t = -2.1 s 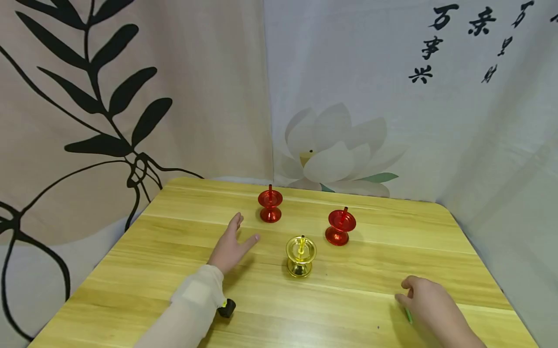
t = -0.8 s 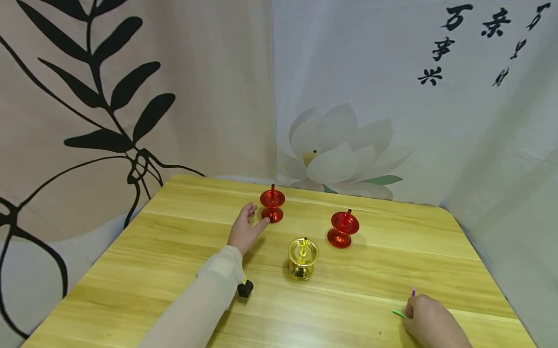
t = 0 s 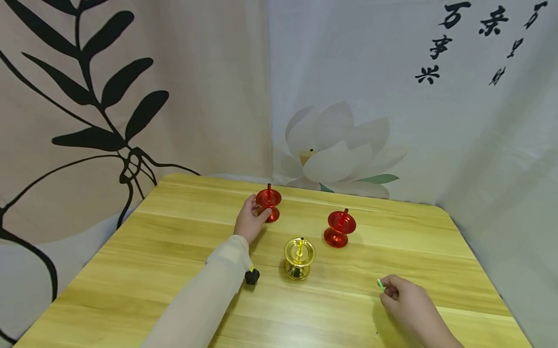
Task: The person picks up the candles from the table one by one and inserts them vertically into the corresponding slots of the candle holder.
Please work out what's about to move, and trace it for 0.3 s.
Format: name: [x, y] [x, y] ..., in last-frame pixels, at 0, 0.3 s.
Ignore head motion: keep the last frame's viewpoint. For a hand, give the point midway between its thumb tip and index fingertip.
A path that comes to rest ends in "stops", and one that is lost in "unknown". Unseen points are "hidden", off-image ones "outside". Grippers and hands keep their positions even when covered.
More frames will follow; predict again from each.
thin green candle: [381, 285] [372, 278]
right hand: [374, 290] [364, 282]

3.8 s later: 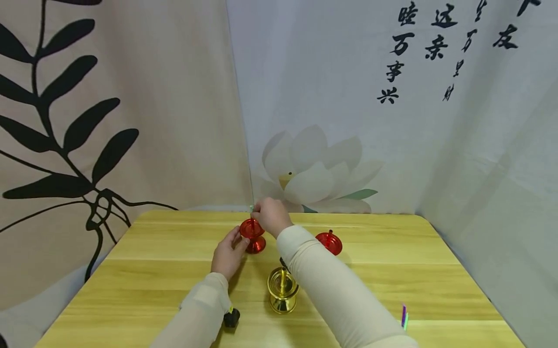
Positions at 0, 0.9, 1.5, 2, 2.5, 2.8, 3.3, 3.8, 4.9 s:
thin purple candle: [404, 315] [404, 315] [404, 315] [404, 315] [405, 322] [413, 325] [408, 322] [397, 312] [390, 313]
left hand: [239, 231] [239, 239] [253, 252] [272, 272] [279, 279] stops
right hand: [248, 216] [296, 222] [356, 259] [386, 296] [394, 306] [392, 305] [390, 304] [382, 297] [376, 299]

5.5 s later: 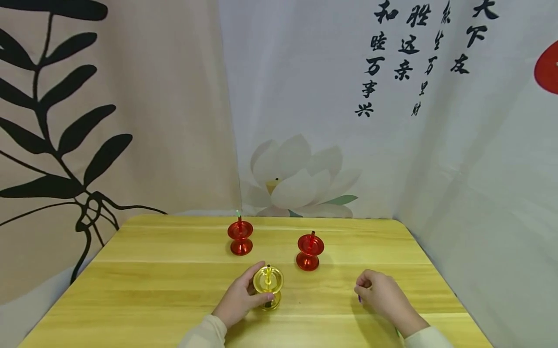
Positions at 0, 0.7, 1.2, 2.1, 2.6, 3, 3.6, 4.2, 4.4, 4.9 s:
thin purple candle: [359, 297] [320, 270] [287, 261] [268, 260] stops
thin green candle: [398, 332] [398, 332] [398, 332] [398, 332] [398, 332] [398, 332] [398, 332] [398, 332] [398, 332] [390, 317]
left hand: [264, 276] [265, 275] [266, 273] [267, 273] [266, 273] [265, 273] [253, 261] [271, 245] [293, 244] [303, 245]
right hand: [350, 289] [314, 266] [281, 256] [262, 258] [262, 262] [269, 263] [328, 279] [379, 305] [388, 314] [390, 325]

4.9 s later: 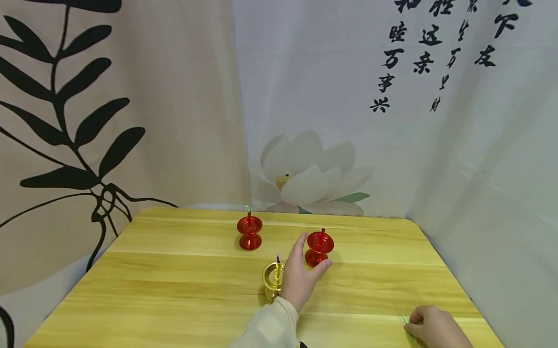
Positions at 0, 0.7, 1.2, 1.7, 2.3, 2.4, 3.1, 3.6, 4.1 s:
thin green candle: [407, 323] [399, 317] [391, 303] [377, 292] [354, 262] [350, 258] [337, 243] [334, 238] [332, 233]
right hand: [401, 327] [398, 322] [386, 307] [372, 295] [348, 266] [345, 262] [333, 247] [331, 242] [328, 236]

